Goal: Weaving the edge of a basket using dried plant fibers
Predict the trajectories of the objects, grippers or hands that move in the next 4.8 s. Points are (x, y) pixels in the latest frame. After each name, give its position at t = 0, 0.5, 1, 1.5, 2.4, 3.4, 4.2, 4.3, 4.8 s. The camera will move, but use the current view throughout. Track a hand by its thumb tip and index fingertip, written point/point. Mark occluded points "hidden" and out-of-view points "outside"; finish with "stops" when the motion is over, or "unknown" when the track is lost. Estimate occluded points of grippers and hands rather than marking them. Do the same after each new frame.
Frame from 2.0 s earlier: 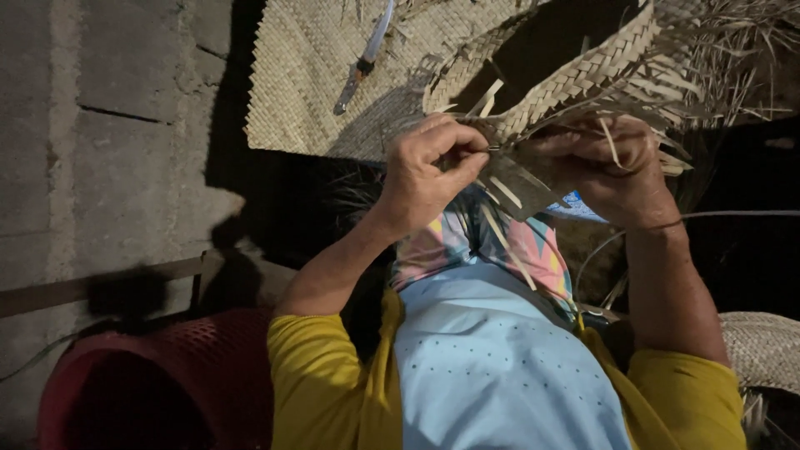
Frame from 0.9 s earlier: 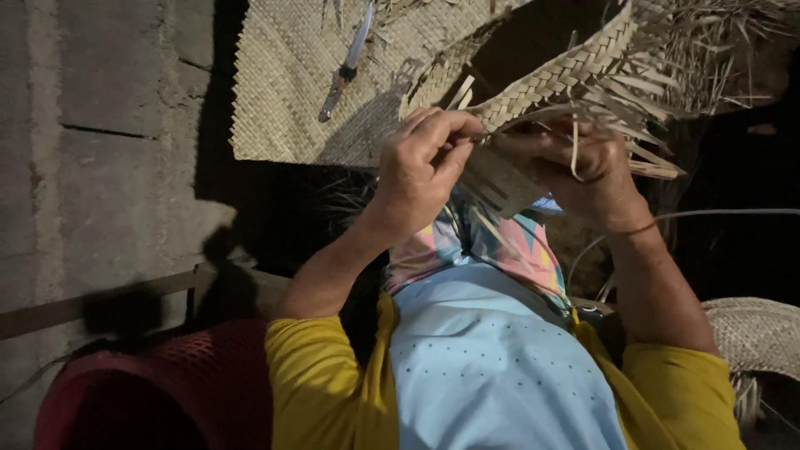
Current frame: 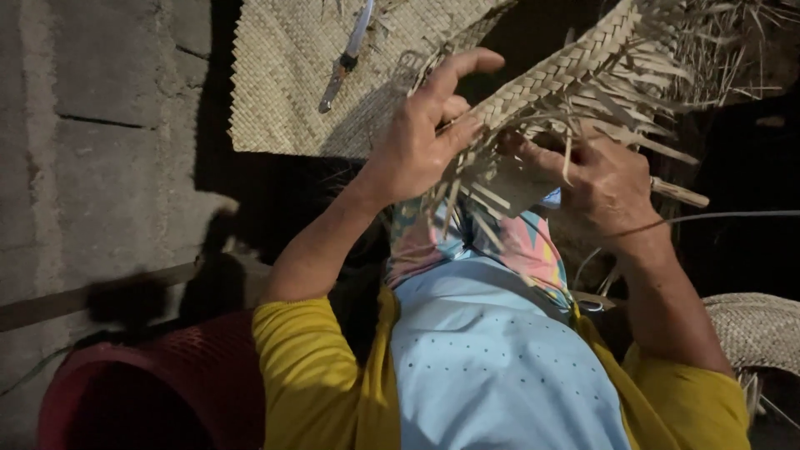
wooden-handled weaving tool: (662, 189) (681, 194) (700, 207) (704, 209) (672, 193) (697, 207) (706, 221) (706, 217) (700, 200)
left hand: (475, 130)/(491, 59) (459, 149)/(506, 127) (481, 173)/(502, 133) (473, 148)/(499, 135) (484, 149)/(511, 130) (476, 160)/(514, 122) (476, 164)/(517, 129) stops
right hand: (547, 184)/(513, 145) (550, 206)/(530, 138) (590, 167)/(550, 143) (606, 168)/(574, 153) (551, 200)/(524, 165) (566, 195)/(523, 163) (558, 184)/(523, 163) (557, 171)/(523, 162) (567, 179)/(523, 165)

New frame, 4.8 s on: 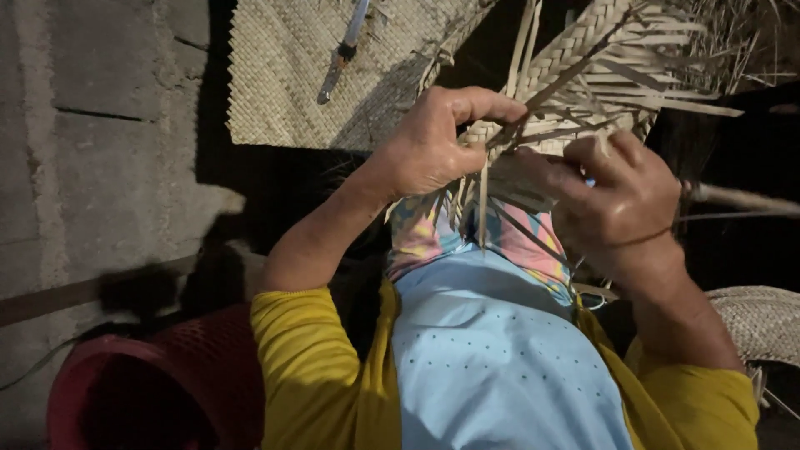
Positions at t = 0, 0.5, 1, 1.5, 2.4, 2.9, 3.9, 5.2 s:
wooden-handled weaving tool: (708, 193) (676, 159) (675, 144) (669, 144) (657, 146) (643, 150) (668, 142) (655, 145)
left hand: (479, 156)/(521, 116) (473, 158)/(519, 98) (474, 171)/(515, 92) (478, 159)/(504, 112) (487, 209)/(491, 204) (476, 130)/(480, 119) (472, 150)/(470, 142) (482, 143)/(484, 131)
right hand: (569, 171)/(525, 156) (552, 200)/(527, 159) (546, 171)/(539, 152) (550, 154)/(531, 140) (532, 146)/(518, 134) (517, 141)/(505, 137) (534, 152)/(527, 135) (533, 156)/(522, 140)

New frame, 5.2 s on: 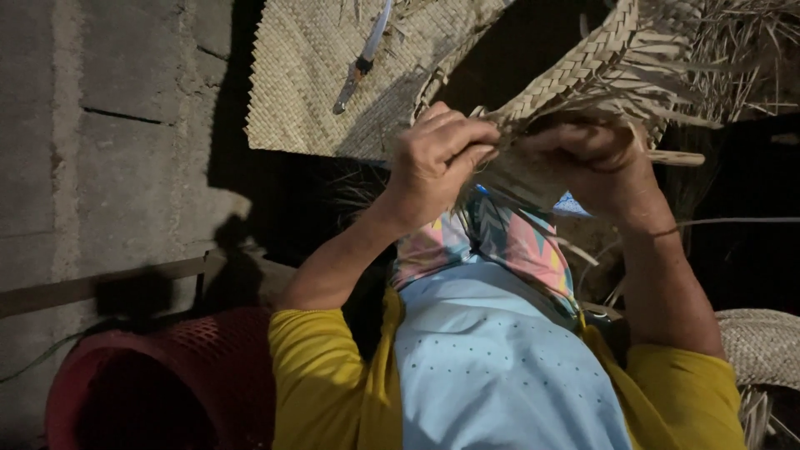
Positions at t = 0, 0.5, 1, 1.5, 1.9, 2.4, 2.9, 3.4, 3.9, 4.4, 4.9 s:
wooden-handled weaving tool: (661, 156) (669, 176) (701, 186) (690, 187) (691, 187) (708, 192) (708, 190) (709, 191) (709, 192) (701, 202) (690, 200)
left hand: (490, 150)/(494, 138) (499, 132)/(490, 113) (498, 169)/(502, 147) (481, 183)/(507, 148) (482, 196)/(522, 122) (480, 180)/(513, 130) (478, 169)/(511, 124) (476, 167)/(514, 121) (488, 162)/(517, 122) (490, 155)/(523, 114) (474, 156)/(503, 120)
right hand: (540, 164)/(530, 148) (536, 194)/(510, 149) (584, 164)/(536, 132) (575, 166)/(530, 144) (585, 169)/(532, 143) (595, 161)/(548, 143) (601, 164)/(551, 138) (600, 158)/(553, 136) (604, 156)/(557, 133) (581, 183)/(556, 147) (561, 164)/(555, 139)

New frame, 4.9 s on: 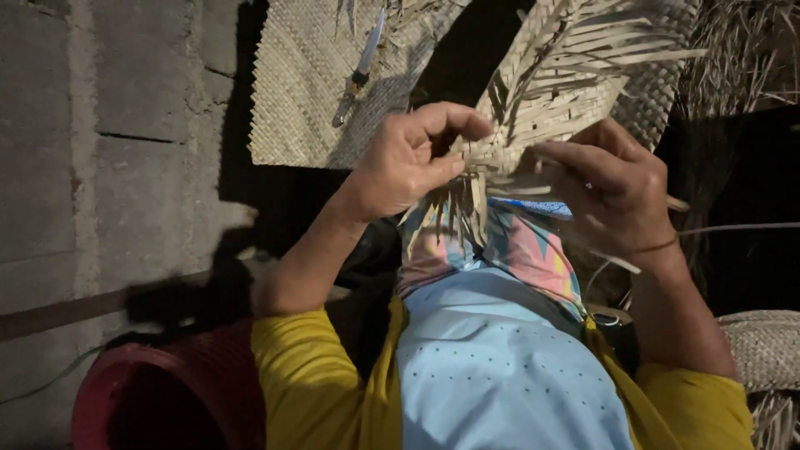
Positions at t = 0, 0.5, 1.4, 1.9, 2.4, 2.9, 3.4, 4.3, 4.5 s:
wooden-handled weaving tool: (675, 204) hidden hidden hidden (682, 208) (700, 212) (704, 205) (650, 175) (657, 178)
left hand: (460, 166)/(486, 131) (467, 164)/(510, 114) (483, 167)/(498, 129) (477, 172)/(489, 148) (465, 159)/(470, 136) (463, 163)/(473, 140) (466, 164)/(471, 141) (465, 158)/(475, 137) (438, 133)/(455, 120)
right hand: (548, 171)/(540, 147) (527, 165)/(528, 158) (514, 171)/(512, 167) (511, 163)/(511, 168) (567, 186)/(531, 166) (562, 196)/(532, 166) (559, 197)/(524, 169) (522, 196)/(516, 179) (532, 200)/(527, 172)

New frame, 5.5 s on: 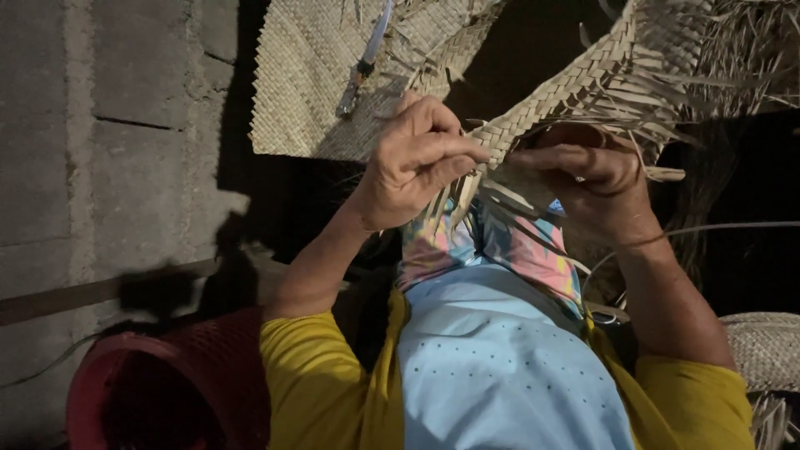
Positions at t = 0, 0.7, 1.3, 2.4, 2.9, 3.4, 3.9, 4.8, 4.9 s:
left hand: (476, 166)/(489, 157) (480, 177)/(480, 166) (470, 175)/(472, 168) (483, 177)/(478, 172) (483, 169)/(483, 155) stops
right hand: (541, 183)/(526, 166) (540, 186)/(517, 168) (533, 190)/(513, 166) (559, 203)/(513, 170) (568, 198)/(519, 166) (560, 203)/(513, 172) (577, 206)/(517, 169) (563, 201)/(516, 169) (567, 196)/(517, 167)

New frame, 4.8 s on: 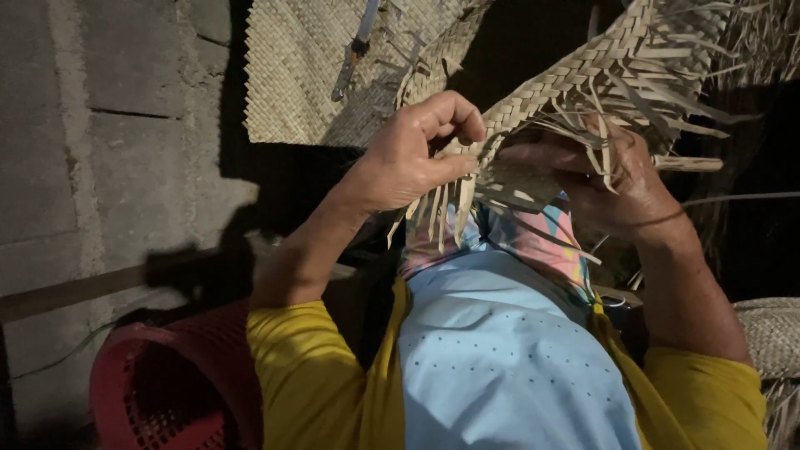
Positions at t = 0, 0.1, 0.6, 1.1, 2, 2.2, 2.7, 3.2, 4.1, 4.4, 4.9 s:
wooden-handled weaving tool: (672, 164) (673, 165) (681, 180) (678, 178) (672, 179) (674, 181) (665, 182) (685, 180) (664, 159) stops
left hand: (469, 168)/(478, 141) (472, 161)/(477, 142) (471, 152)/(476, 140) (459, 161)/(467, 119) (466, 159)/(486, 103) (467, 157)/(486, 104) (467, 157)/(488, 105) (469, 158)/(490, 109) (467, 156)/(487, 108) (471, 155)/(488, 111) (475, 153)/(493, 114)
right hand: (567, 190)/(517, 157) (571, 184)/(517, 155) (561, 188)/(525, 159) (567, 187)/(544, 168) (556, 183)/(521, 163) (546, 181)/(515, 162) (541, 180)/(515, 162) (541, 178)/(507, 162) (555, 181)/(520, 153) (554, 177)/(517, 155) (533, 180)/(518, 153)

